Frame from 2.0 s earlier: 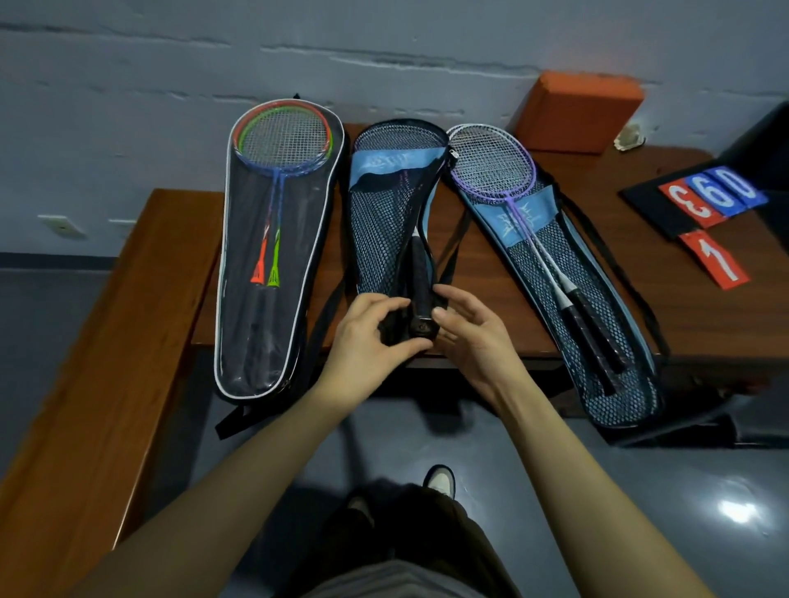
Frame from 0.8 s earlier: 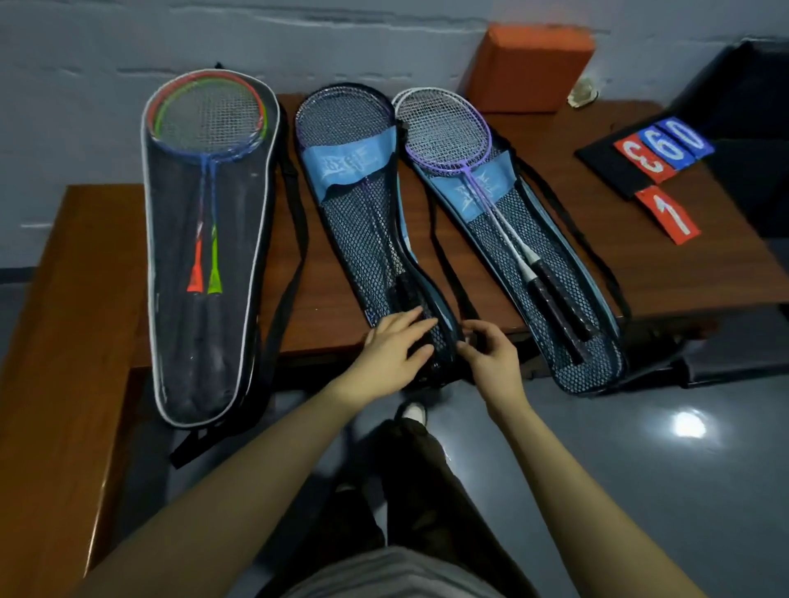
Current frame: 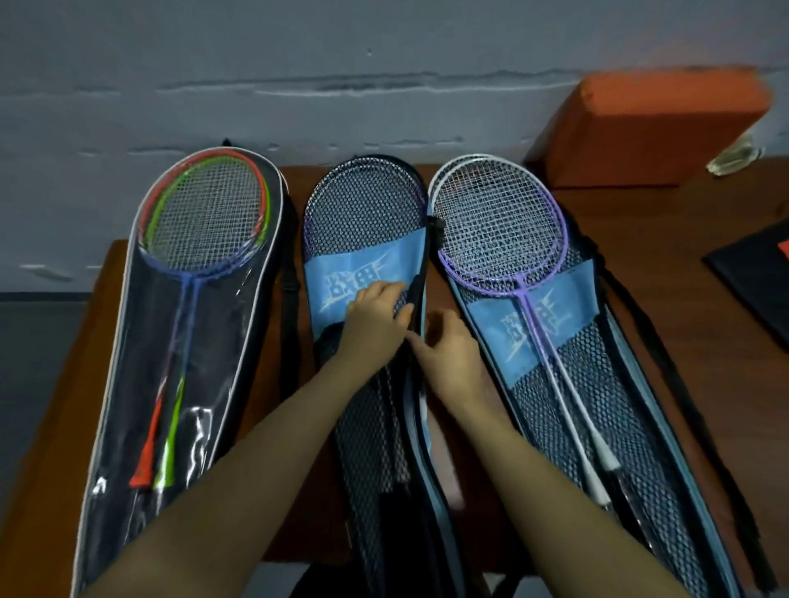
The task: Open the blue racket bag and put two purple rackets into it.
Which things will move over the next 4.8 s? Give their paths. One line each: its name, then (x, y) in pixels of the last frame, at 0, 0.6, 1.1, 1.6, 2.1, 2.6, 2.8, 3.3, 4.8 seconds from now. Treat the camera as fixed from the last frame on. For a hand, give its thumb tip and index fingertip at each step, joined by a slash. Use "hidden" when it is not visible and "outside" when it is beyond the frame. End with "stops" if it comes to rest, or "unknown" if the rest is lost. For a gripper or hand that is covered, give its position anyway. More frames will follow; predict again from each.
blue mesh racket bag: (376, 382) (374, 362) (363, 345) (344, 345) (345, 345) (339, 323) (328, 313) (320, 305) (335, 378)
left hand: (408, 306)/(399, 288) (392, 278)/(401, 260) (360, 265)/(346, 254) (337, 281)/(318, 269) (339, 257)/(320, 221) (327, 239)/(319, 207) (323, 240)/(309, 208) (320, 233)/(307, 190) (363, 368)/(382, 356)
right hand: (403, 330)/(429, 318) (422, 324)/(419, 324) (404, 296)/(409, 284) (392, 285)/(397, 268) (372, 282)/(358, 261) (357, 209)/(366, 182) (348, 188)/(359, 157) (374, 168)/(365, 159) (380, 396)/(377, 381)

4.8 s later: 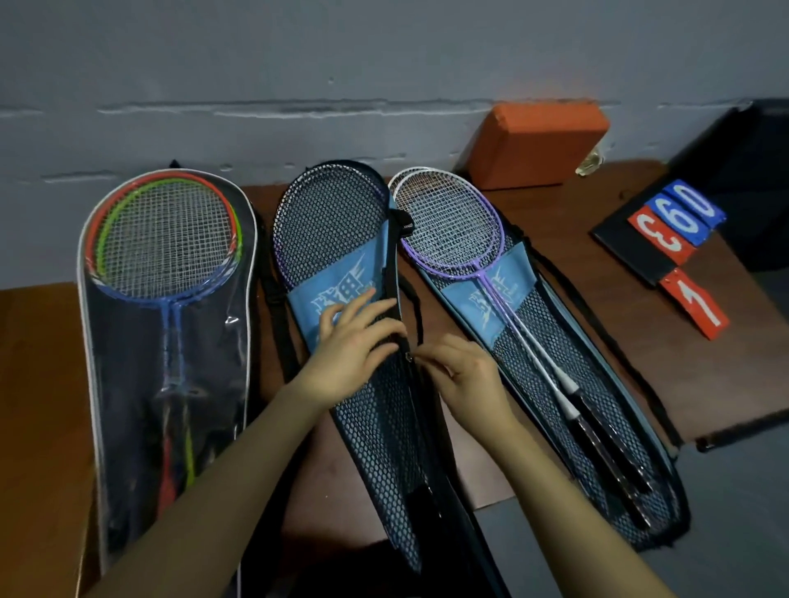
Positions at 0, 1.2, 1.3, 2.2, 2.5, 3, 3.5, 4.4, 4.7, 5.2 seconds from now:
blue mesh racket bag: (370, 358) (399, 354) (402, 355) (415, 369) (404, 368) (405, 375) (430, 388) (265, 422) (176, 437) (173, 437)
left hand: (396, 342)/(402, 333) (451, 365)/(451, 363) (457, 374)/(459, 367) (504, 435)/(493, 402) (456, 461)/(413, 425) (426, 466)/(414, 431) (451, 469)/(441, 436) (226, 527)/(231, 491) (102, 544)/(83, 499) (97, 544)/(67, 505)
right hand: (419, 359)/(409, 351) (527, 453)/(519, 450) (536, 459)/(527, 456) (575, 515)/(566, 507) (524, 451)/(521, 408) (496, 459)/(486, 419) (509, 447)/(503, 410) (334, 478)/(320, 443) (222, 494)/(222, 435) (217, 512)/(220, 465)

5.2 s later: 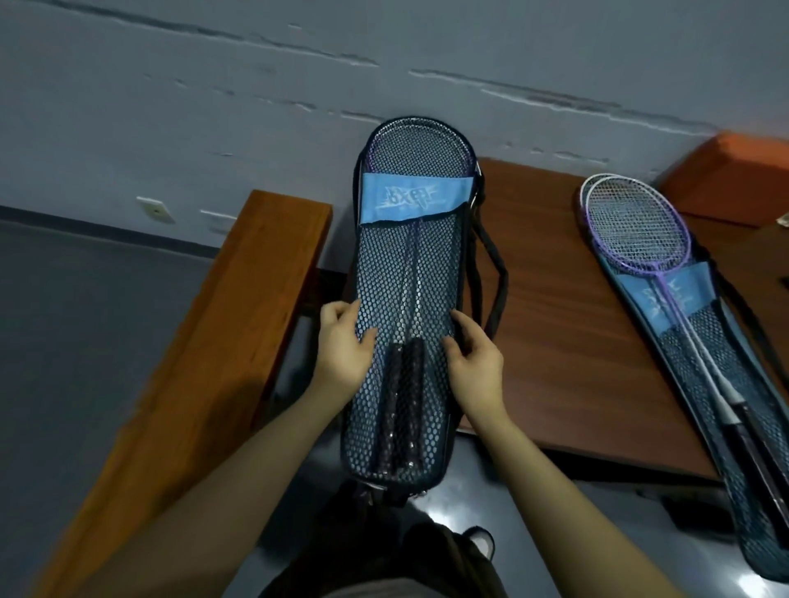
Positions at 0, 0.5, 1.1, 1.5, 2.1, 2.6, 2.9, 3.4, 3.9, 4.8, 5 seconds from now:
blue mesh racket bag: (703, 364) (703, 364) (703, 364) (693, 355) (683, 363) (676, 357) (664, 354) (670, 358) (649, 363) (677, 343) (676, 344)
pair of purple and white rackets: (674, 308) (674, 308) (674, 308) (664, 310) (659, 321) (665, 316) (673, 315) (718, 311) (784, 326) (780, 308) (783, 325)
left hand: (371, 324)/(355, 296) (400, 347)/(393, 318) (608, 321)/(593, 296) (695, 367)/(663, 342) (681, 365)/(665, 333) (667, 356)/(653, 325) (659, 353)/(651, 321) (685, 344)/(655, 334) (727, 370)/(707, 336) (693, 288)/(686, 279) (708, 288)/(699, 281)
right hand: (450, 336)/(455, 309) (429, 342)/(435, 314) (645, 340)/(641, 322) (729, 376)/(726, 362) (705, 385)/(708, 369) (710, 378)/(715, 381) (721, 371)/(712, 368) (774, 367)/(768, 376) outside outside outside

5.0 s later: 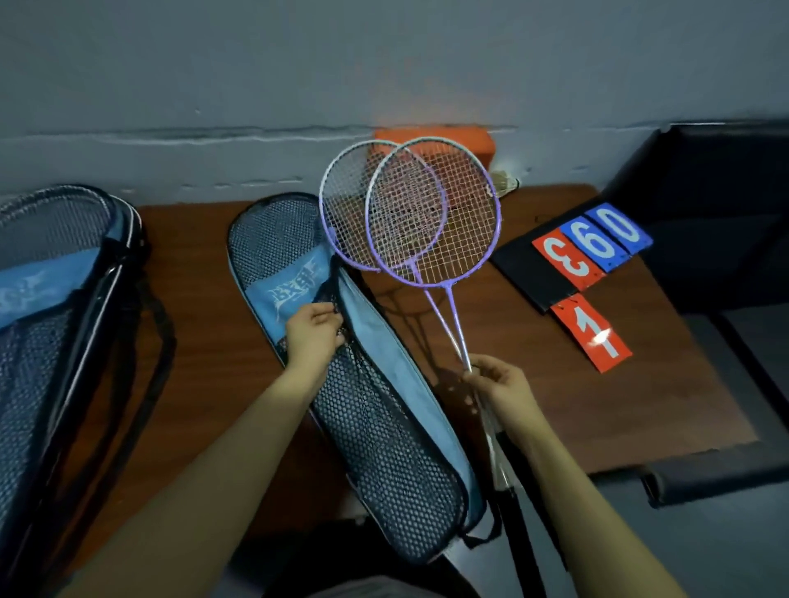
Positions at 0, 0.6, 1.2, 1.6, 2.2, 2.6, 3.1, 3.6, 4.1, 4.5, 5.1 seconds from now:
blue mesh racket bag: (351, 370) (356, 350) (359, 354) (368, 365) (363, 362) (363, 354) (359, 349) (344, 332) (346, 335) (343, 339) (351, 333)
pair of purple and white rackets: (449, 318) (465, 353) (471, 360) (459, 363) (466, 337) (456, 318) (446, 321) (446, 312) (444, 319) (455, 332) (417, 367)
left hand: (336, 312)/(333, 305) (351, 303)/(352, 297) (360, 321)/(361, 315) (351, 351)/(365, 346) (365, 332)/(362, 331) (360, 327)/(357, 325) (359, 323)/(356, 322) (348, 315)/(346, 315) (341, 307)/(336, 308) (337, 301)/(335, 301) (357, 304)/(356, 303)
right hand: (465, 378)/(456, 364) (500, 418)/(500, 433) (501, 422)/(489, 389) (487, 415)/(480, 381) (484, 381)/(488, 383) (479, 347)/(478, 345) (454, 337)/(459, 329) (450, 324)/(455, 330) (439, 314)/(431, 325) (454, 330)/(453, 344) (416, 371)/(415, 382)

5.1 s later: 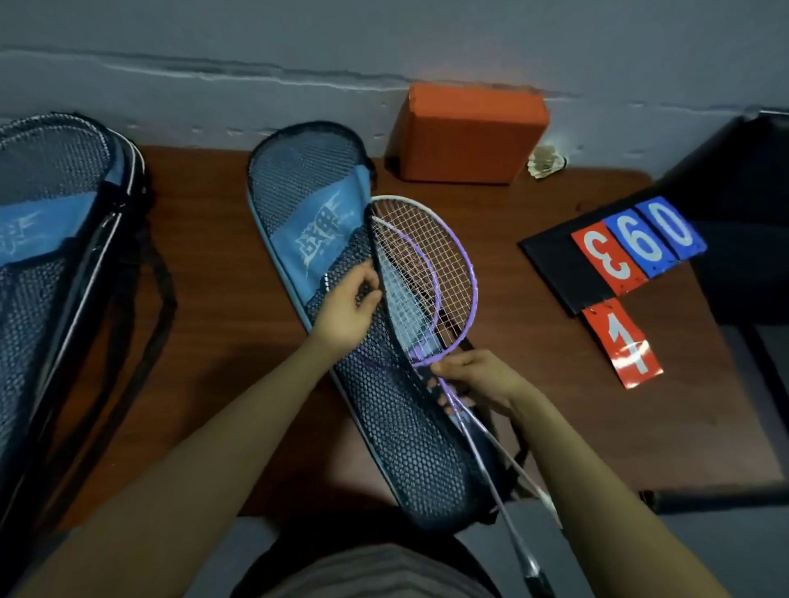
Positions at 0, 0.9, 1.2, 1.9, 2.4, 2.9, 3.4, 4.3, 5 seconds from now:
blue mesh racket bag: (367, 327) (348, 324) (341, 323) (336, 333) (347, 352) (358, 383) (364, 393) (319, 378) (339, 400)
pair of purple and white rackets: (434, 370) (405, 376) (397, 364) (396, 370) (405, 392) (429, 421) (434, 427) (353, 361) (362, 384)
left hand: (376, 290)/(375, 289) (362, 285)/(362, 286) (356, 283)/(356, 283) (379, 322)/(372, 301) (453, 473)/(438, 439) (451, 486)/(434, 445) (450, 457)/(443, 420) (408, 484)/(404, 446) (422, 508)/(415, 460)
right hand: (431, 370)/(429, 382) (425, 337)/(428, 350) (409, 327)/(412, 322) (424, 368)/(420, 352) (490, 529)/(487, 484) (518, 576)/(513, 510) (528, 559)/(529, 502) (438, 494)/(442, 443) (460, 543)/(462, 493)

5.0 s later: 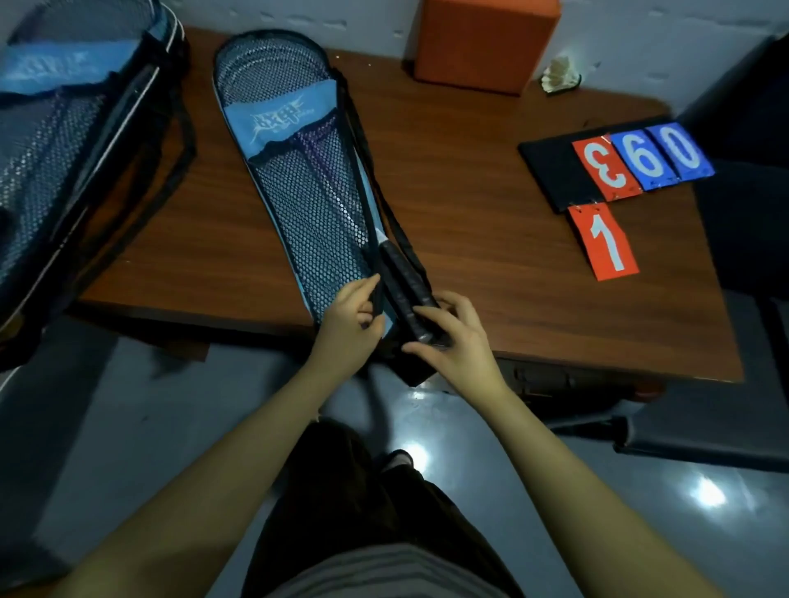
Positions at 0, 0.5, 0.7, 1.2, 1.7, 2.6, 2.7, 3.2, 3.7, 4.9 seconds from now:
blue mesh racket bag: (314, 197) (307, 181) (299, 184) (293, 193) (291, 186) (326, 208) (338, 213) (327, 194) (323, 184) (268, 142)
pair of purple and white rackets: (335, 185) (317, 168) (305, 171) (302, 186) (300, 186) (329, 202) (339, 206) (327, 194) (323, 184) (271, 142)
left hand: (377, 313)/(377, 274) (370, 291)/(363, 252) (354, 280)/(358, 244) (374, 333)/(348, 298) (350, 318)/(353, 295) (375, 322)/(375, 304) (381, 324)/(379, 309) (332, 159)/(330, 136) (326, 123)/(326, 113) (258, 69)/(261, 44)
right hand: (406, 345)/(415, 310) (381, 313)/(401, 289) (375, 315)/(387, 290) (382, 303)/(379, 294) (367, 342)/(366, 312) (409, 305)/(413, 298) (425, 306)/(426, 301) (366, 176)/(375, 165) (341, 140)/(352, 141) (286, 80)/(291, 61)

